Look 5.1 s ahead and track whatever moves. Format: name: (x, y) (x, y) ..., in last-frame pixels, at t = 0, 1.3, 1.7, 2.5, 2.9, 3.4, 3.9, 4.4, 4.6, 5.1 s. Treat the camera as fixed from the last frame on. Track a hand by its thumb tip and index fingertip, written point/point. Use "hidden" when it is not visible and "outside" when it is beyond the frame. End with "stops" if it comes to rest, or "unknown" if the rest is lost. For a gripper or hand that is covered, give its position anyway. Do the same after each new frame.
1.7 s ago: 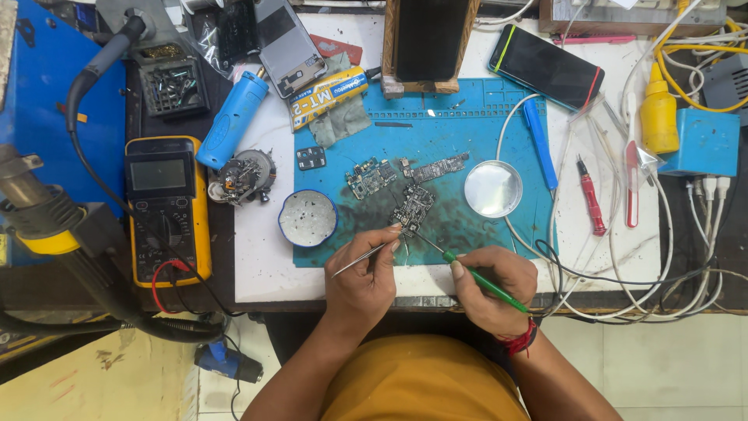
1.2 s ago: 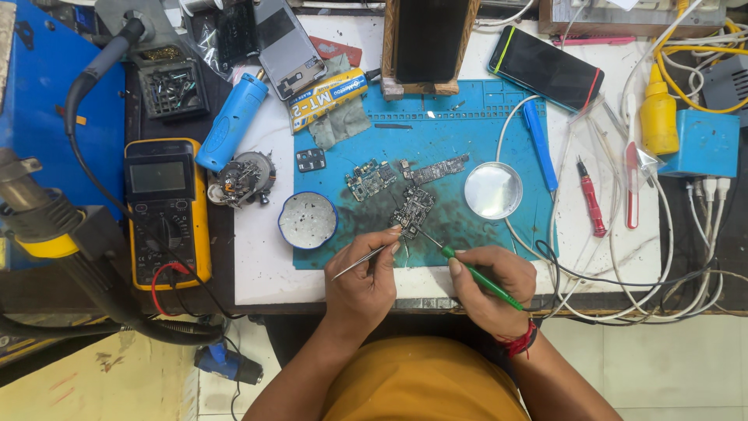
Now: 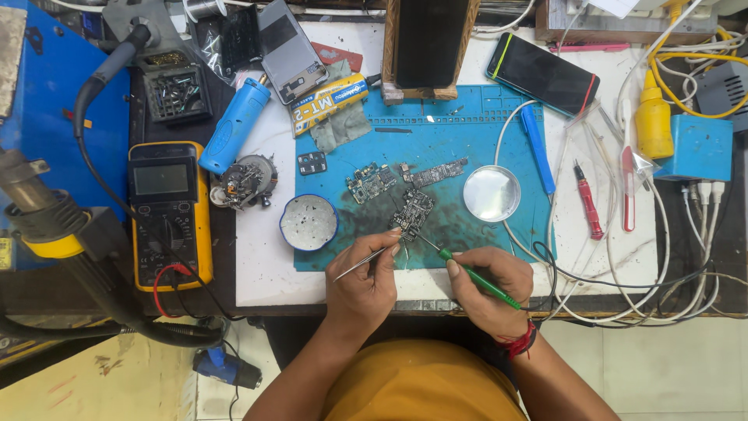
green-handled soldering iron: (472, 276) (480, 265) (478, 259) (479, 260) (477, 259) (477, 259) (477, 259) (480, 268) (477, 269) (472, 267)

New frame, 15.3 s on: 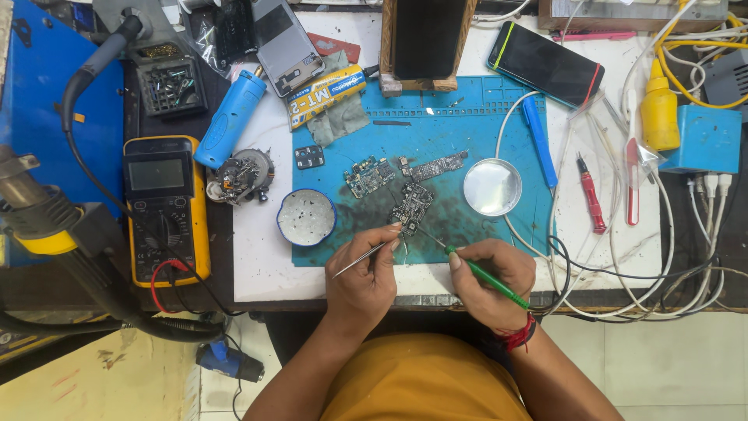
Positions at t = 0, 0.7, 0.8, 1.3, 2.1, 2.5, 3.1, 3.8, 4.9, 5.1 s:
green-handled soldering iron: (476, 269) (473, 270) (472, 273) (430, 231) (461, 236) (479, 268) (468, 271) stops
dark phone circuit board: (413, 206) (413, 206) (413, 206) (406, 212) (422, 221) stops
right hand: (455, 257)/(461, 256) (453, 259)/(459, 259) (454, 259)/(459, 259) (429, 240)/(416, 203) (446, 247)/(460, 207) (461, 257)/(467, 246) (447, 258)/(454, 257) stops

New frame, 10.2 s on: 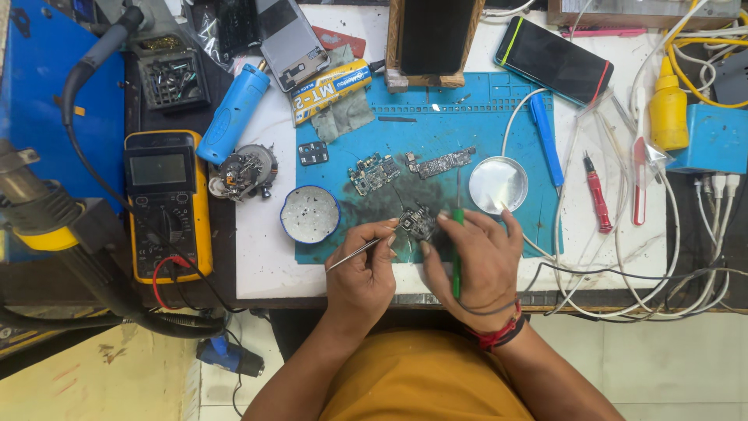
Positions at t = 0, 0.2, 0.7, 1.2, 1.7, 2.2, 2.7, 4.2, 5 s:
green-handled soldering iron: (458, 240) (449, 264) (478, 269) (473, 271) (473, 273) (472, 271) (475, 275) (484, 272) (485, 272)
dark phone circuit board: (421, 226) (410, 237) stops
right hand: (431, 249)/(440, 219) (430, 260)/(431, 242) (460, 255)/(466, 251) (454, 257)/(461, 255) (454, 257)/(461, 257) (454, 257)/(460, 256) (457, 258)/(463, 257) (466, 258)/(472, 259) (466, 257)/(471, 258)

